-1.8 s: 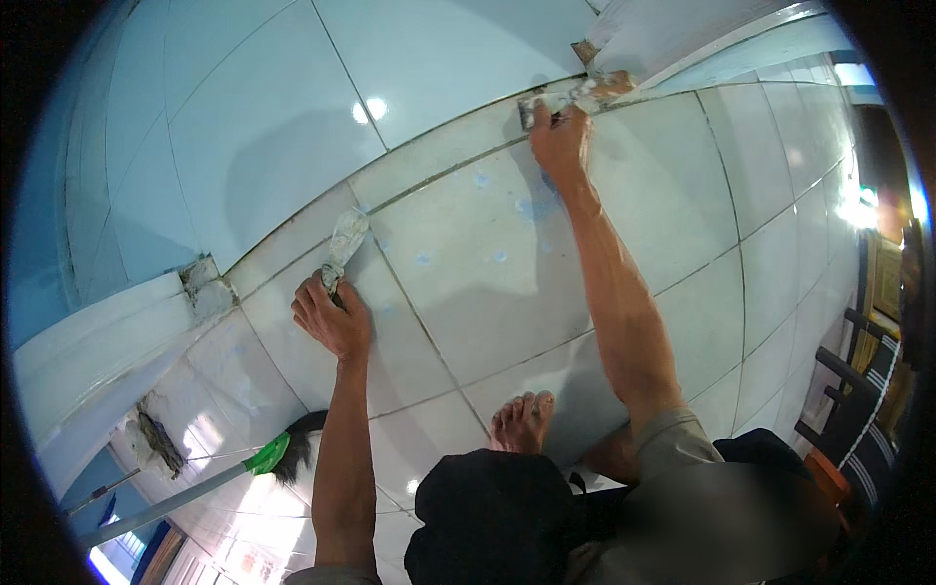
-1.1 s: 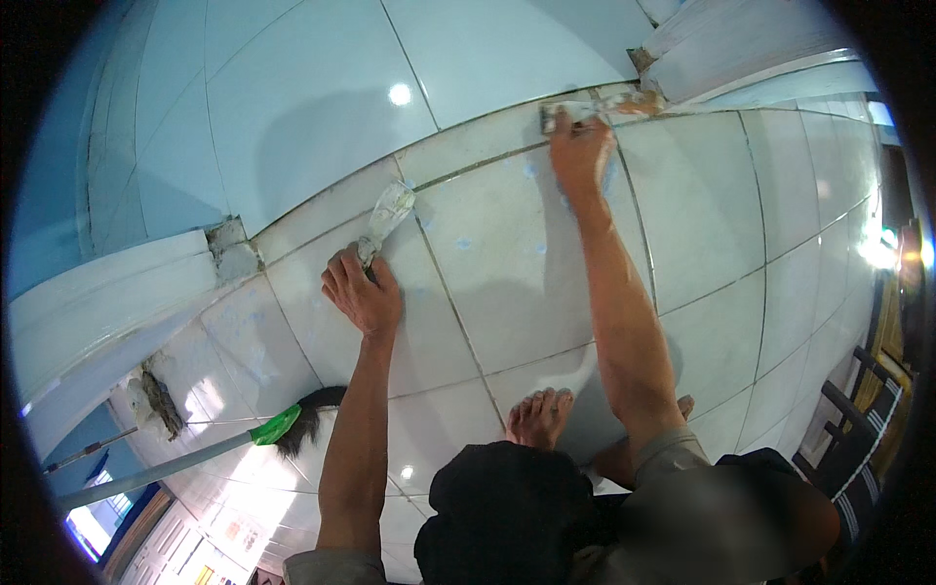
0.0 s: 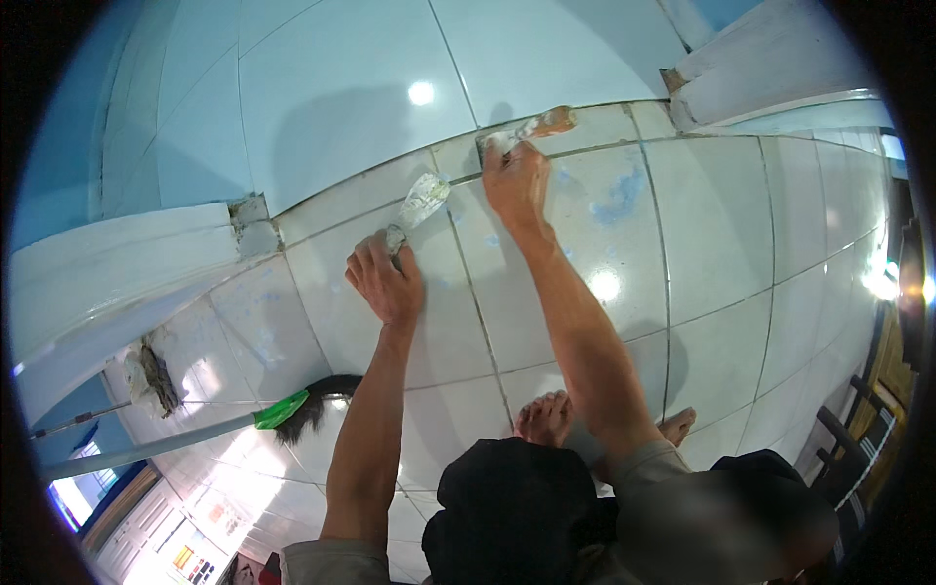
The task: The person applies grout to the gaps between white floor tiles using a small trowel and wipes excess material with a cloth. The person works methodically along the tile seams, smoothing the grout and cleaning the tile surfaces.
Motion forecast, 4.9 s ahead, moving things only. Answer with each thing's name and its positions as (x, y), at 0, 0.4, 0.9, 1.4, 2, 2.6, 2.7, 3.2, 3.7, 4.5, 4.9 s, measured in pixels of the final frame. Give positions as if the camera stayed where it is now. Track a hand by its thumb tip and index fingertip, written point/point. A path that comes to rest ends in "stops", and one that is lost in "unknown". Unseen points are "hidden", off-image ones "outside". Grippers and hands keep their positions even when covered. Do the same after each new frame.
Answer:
white-crusted putty knife with dark handle: (414, 212) (400, 211) (398, 207) (398, 207) (396, 207) (398, 204) (396, 204) (391, 206) (391, 208) (387, 203) (388, 201)
scraper with wooden handle: (526, 132) (522, 131) (545, 131) (478, 135) (467, 140) (486, 133) (457, 146) (576, 126) (574, 113) (686, 143) (685, 134)
left hand: (403, 246)/(383, 233) (399, 241)/(379, 232) (399, 241)/(378, 230) (398, 238)/(379, 229) (398, 237)/(376, 228) (398, 237)/(379, 227) (396, 235)/(378, 225) stops
right hand: (504, 144)/(514, 164) (483, 146)/(494, 164) (499, 137)/(506, 160) (449, 150)/(466, 160) (445, 162)/(462, 172) (453, 166)/(465, 175) (437, 176)/(454, 185) (537, 144)/(546, 153) (541, 141)/(556, 152) (650, 148)/(649, 160) (652, 140)/(651, 153)

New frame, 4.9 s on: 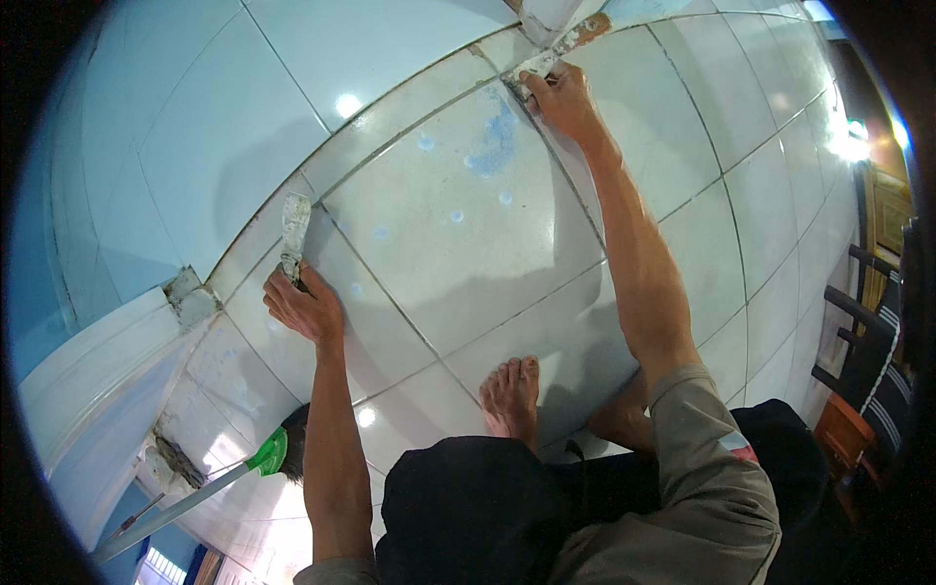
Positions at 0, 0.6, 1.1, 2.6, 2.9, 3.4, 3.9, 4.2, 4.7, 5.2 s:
scraper with wooden handle: (556, 54) (557, 80) (557, 67) (560, 84) (558, 98) (548, 81) (547, 60) (536, 62) (529, 77) (521, 70)
right hand: (521, 75)/(529, 88) (525, 104)/(537, 118) (524, 100)/(538, 111) (524, 110)/(543, 121) (525, 123)/(542, 135) (514, 106)/(528, 119) (508, 92)/(526, 104) (498, 90)/(517, 105) (503, 111)/(522, 117) (502, 110)/(519, 120)

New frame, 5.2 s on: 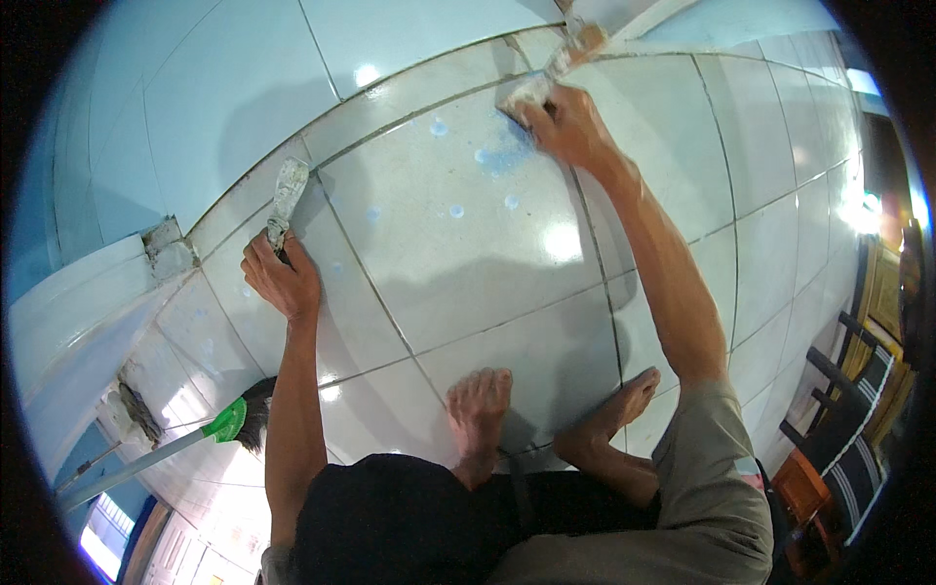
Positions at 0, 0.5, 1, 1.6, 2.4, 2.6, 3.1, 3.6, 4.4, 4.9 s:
white-crusted putty knife with dark handle: (287, 202) (285, 203) (284, 202) (283, 199) (276, 208) (275, 206) (277, 202) (275, 208) (263, 232) (324, 225)
scraper with wooden handle: (554, 72) (561, 61) (570, 93) (593, 112) (594, 171) (610, 184) (594, 268) (542, 302) (519, 235) (626, 211)
left hand: (289, 234)/(269, 229) (287, 235)/(268, 230) (286, 235)/(265, 231) (287, 234)/(267, 229) (280, 239)/(265, 236) (281, 238)/(264, 237) (284, 233)/(262, 231) (281, 236)/(263, 237) (253, 283)/(223, 259) (343, 263)/(324, 267)
right hand: (526, 109)/(541, 122) (529, 95)/(541, 102) (535, 128)/(545, 133) (559, 147)/(569, 155) (558, 195)/(564, 203) (576, 212)/(590, 225) (552, 270)/(554, 268) (518, 293)/(520, 290) (497, 242)/(510, 233) (590, 211)/(586, 220)

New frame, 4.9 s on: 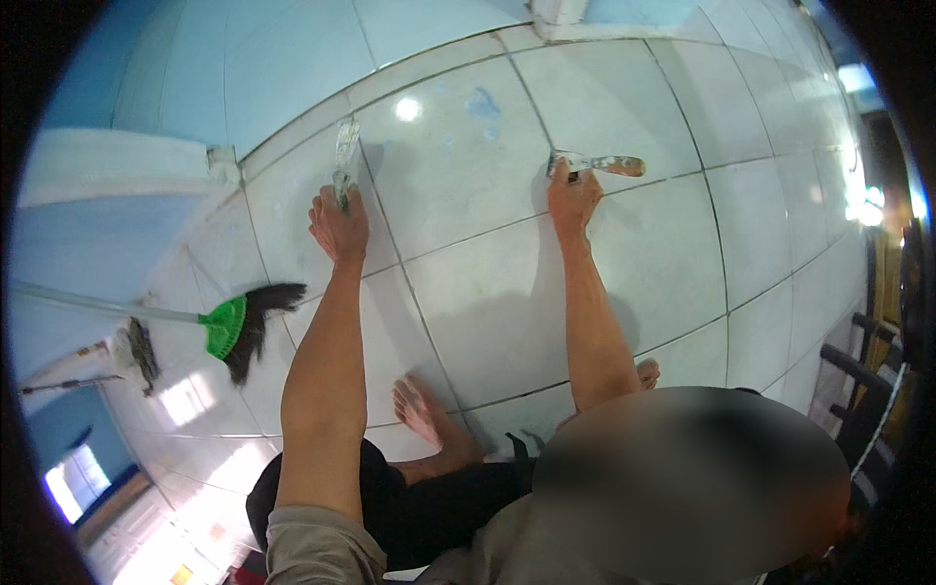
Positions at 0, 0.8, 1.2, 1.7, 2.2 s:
scraper with wooden handle: (594, 164) (574, 153) (563, 146) (564, 134) (542, 152)
right hand: (561, 163)/(561, 176) (536, 149)/(533, 164) (527, 144)/(527, 161) (522, 137)/(527, 153) (502, 151)/(506, 156)

